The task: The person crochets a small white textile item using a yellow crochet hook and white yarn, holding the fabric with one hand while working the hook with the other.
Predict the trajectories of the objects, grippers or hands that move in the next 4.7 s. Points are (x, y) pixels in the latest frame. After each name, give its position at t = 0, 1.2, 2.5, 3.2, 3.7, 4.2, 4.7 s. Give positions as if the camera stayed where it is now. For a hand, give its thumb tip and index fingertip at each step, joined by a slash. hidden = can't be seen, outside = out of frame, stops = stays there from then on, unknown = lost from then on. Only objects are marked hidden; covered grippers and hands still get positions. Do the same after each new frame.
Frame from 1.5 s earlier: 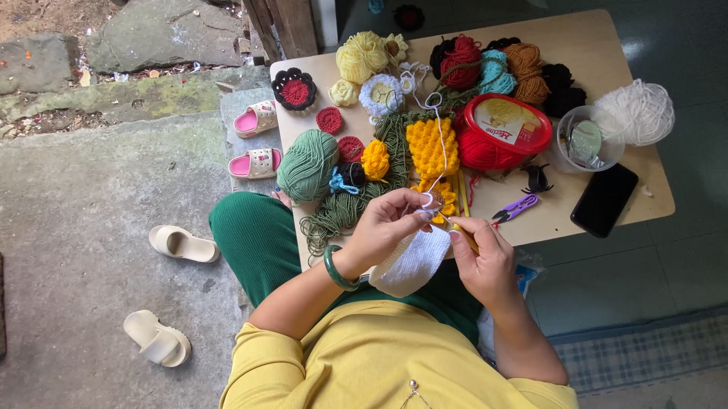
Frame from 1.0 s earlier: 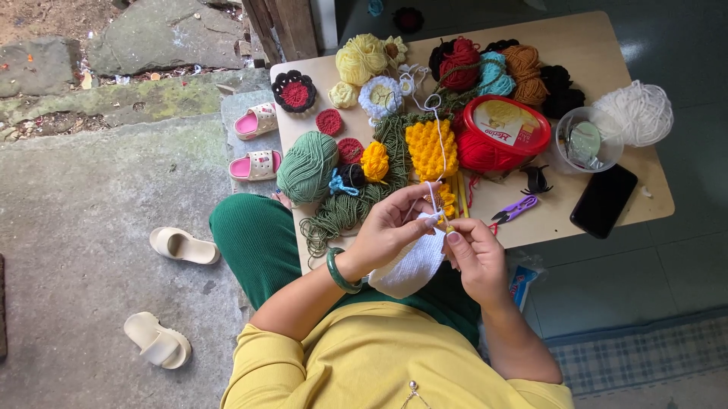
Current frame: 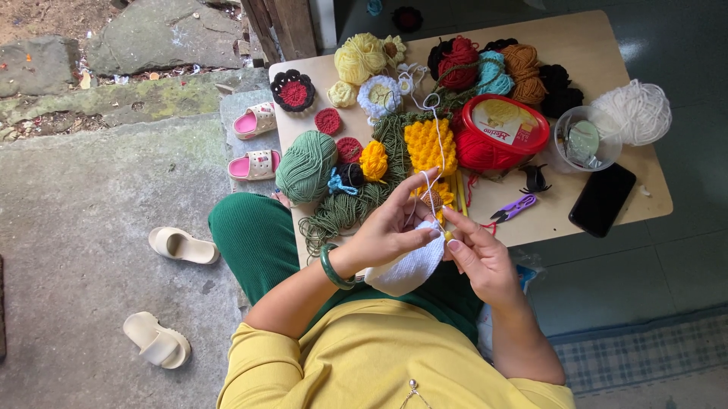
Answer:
left hand: (440, 235)/(436, 163) (434, 248)/(440, 186) (415, 233)/(407, 182) (413, 226)/(413, 185) (418, 217)/(416, 187) (427, 227)/(408, 164) (418, 228)/(416, 164)
right hand: (454, 243)/(446, 210) (465, 255)/(454, 234) (451, 242)/(428, 225) (461, 250)/(430, 226) (442, 240)/(421, 208) (445, 238)/(436, 215) (453, 240)/(433, 218)

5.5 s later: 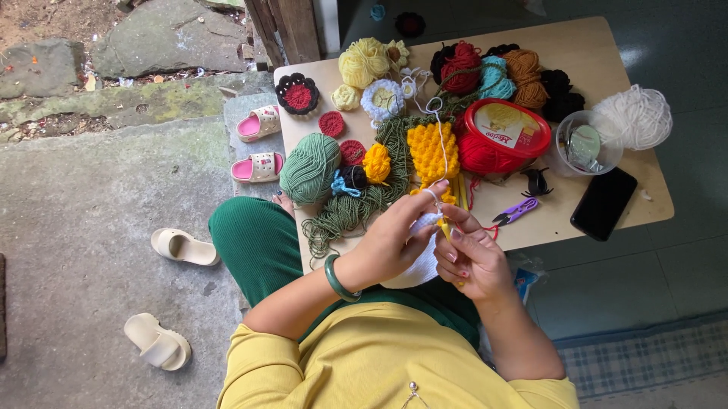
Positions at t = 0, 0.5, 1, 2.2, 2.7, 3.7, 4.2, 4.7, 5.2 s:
white crocheted piece: (417, 264) (416, 260) (405, 270) (401, 275) (401, 275) (378, 227) (357, 212) (368, 199) (366, 198)
yellow crochet hook: (446, 232) (452, 235) (457, 244) (458, 243) (460, 245) (443, 227) (472, 209) (483, 221) (478, 229)
left hand: (437, 224)/(449, 180) (425, 236)/(432, 181) (418, 236)/(437, 197) (418, 238)/(439, 204) (419, 239)/(442, 206) (420, 225)/(398, 153) (460, 211)/(462, 148) (462, 221)/(473, 155) (445, 224)/(467, 180)
right hand: (454, 235)/(442, 204) (458, 244)/(454, 226) (464, 251)/(454, 241) (462, 252)/(452, 242) (467, 254)/(456, 244) (462, 232)/(432, 213) (483, 214)/(469, 191) (486, 230)/(479, 209) (494, 240)/(465, 220)

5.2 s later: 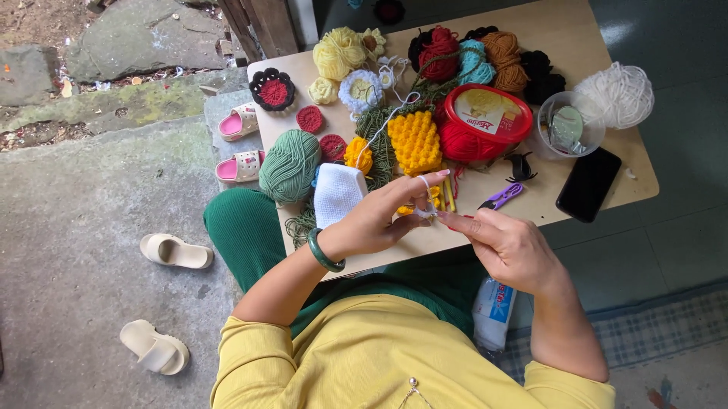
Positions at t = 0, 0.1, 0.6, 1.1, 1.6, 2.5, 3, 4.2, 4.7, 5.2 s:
left hand: (424, 219)/(441, 173) (422, 219)/(439, 174) (417, 218)/(444, 181) (423, 215)/(448, 182) (429, 218)/(433, 152) (436, 217)/(443, 164) (422, 218)/(429, 162) (427, 230)/(443, 175) (420, 224)/(440, 177) (416, 220)/(442, 183)
right hand: (474, 231)/(443, 213) (472, 231)/(440, 211) (463, 235)/(435, 212) (452, 233)/(437, 211) (445, 226)/(436, 207) (453, 220)/(446, 204) (454, 230)/(468, 201) (454, 235)/(440, 213) (457, 236)/(431, 218) (453, 237)/(426, 216)

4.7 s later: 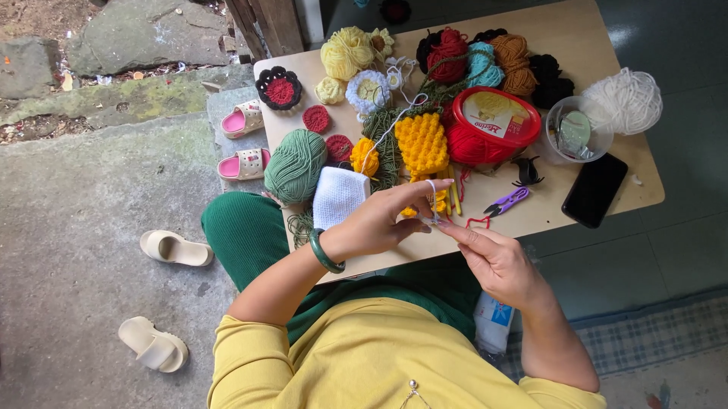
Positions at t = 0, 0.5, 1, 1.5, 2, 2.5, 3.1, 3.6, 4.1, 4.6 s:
yellow crochet hook: (456, 233) (454, 233) (450, 230) (443, 224) (447, 225) (449, 229) (462, 229) (467, 243) (457, 235) (457, 236)
left hand: (427, 227)/(449, 181) (423, 223)/(450, 187) (425, 215)/(446, 180) (430, 214)/(431, 179) (427, 220)/(428, 160) (435, 221)/(450, 172) (423, 221)/(437, 174) (418, 226)/(445, 196) (434, 231)/(450, 180) (427, 225)/(446, 191)
right hand: (463, 240)/(438, 221) (460, 241)/(433, 219) (456, 238)/(437, 216) (448, 234)/(436, 208) (453, 229)/(438, 211) (456, 233)/(444, 215) (458, 233)/(472, 208) (468, 249)/(468, 214) (461, 243)/(445, 221) (466, 246)/(441, 226)

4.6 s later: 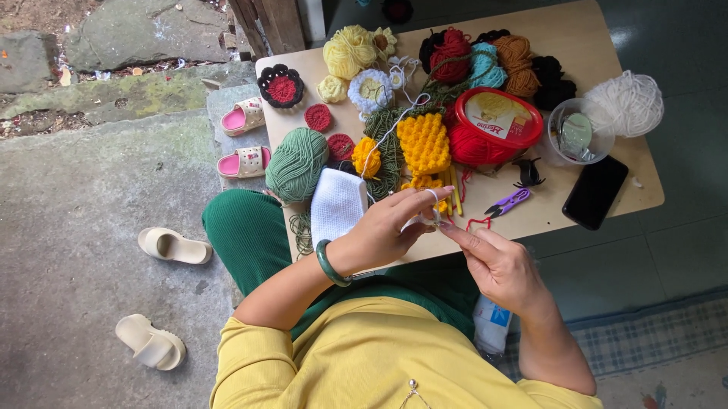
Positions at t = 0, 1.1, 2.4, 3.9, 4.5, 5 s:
left hand: (429, 225)/(449, 191) (436, 219)/(451, 187) (438, 222)/(459, 195) (444, 237)/(458, 193) (440, 232)/(456, 187) (434, 225)/(456, 195)
right hand: (468, 247)/(443, 226) (457, 238)/(443, 214) (455, 232)/(448, 213) (456, 240)/(444, 219) (466, 242)/(451, 223) (477, 247)/(453, 224)

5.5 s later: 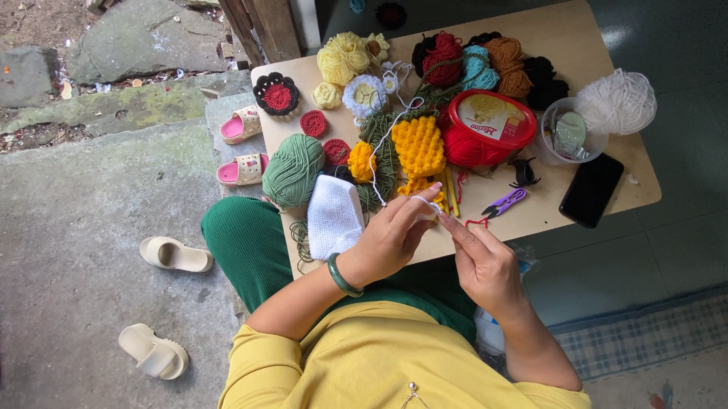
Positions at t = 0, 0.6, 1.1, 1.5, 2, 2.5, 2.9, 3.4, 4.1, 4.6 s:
yellow crochet hook: (453, 233) (444, 230) (459, 235) (449, 231) (460, 234) (464, 245) (465, 246) (468, 248) (454, 241) (454, 241)
left hand: (432, 220)/(442, 191) (429, 230)/(429, 173) (432, 226)/(444, 182) (437, 225)/(454, 193) (426, 227)/(439, 184) (417, 228)/(443, 207) (422, 234)/(447, 204) (419, 232)/(444, 205) (435, 239)/(449, 192) (432, 229)/(452, 201)
right hand: (461, 239)/(442, 214) (442, 232)/(436, 214) (461, 241)/(437, 217) (455, 237)/(446, 217) (456, 237)/(473, 210) (459, 251)/(467, 216) (463, 250)/(473, 214) (465, 254)/(474, 215) (456, 248)/(441, 228) (466, 252)/(440, 231)

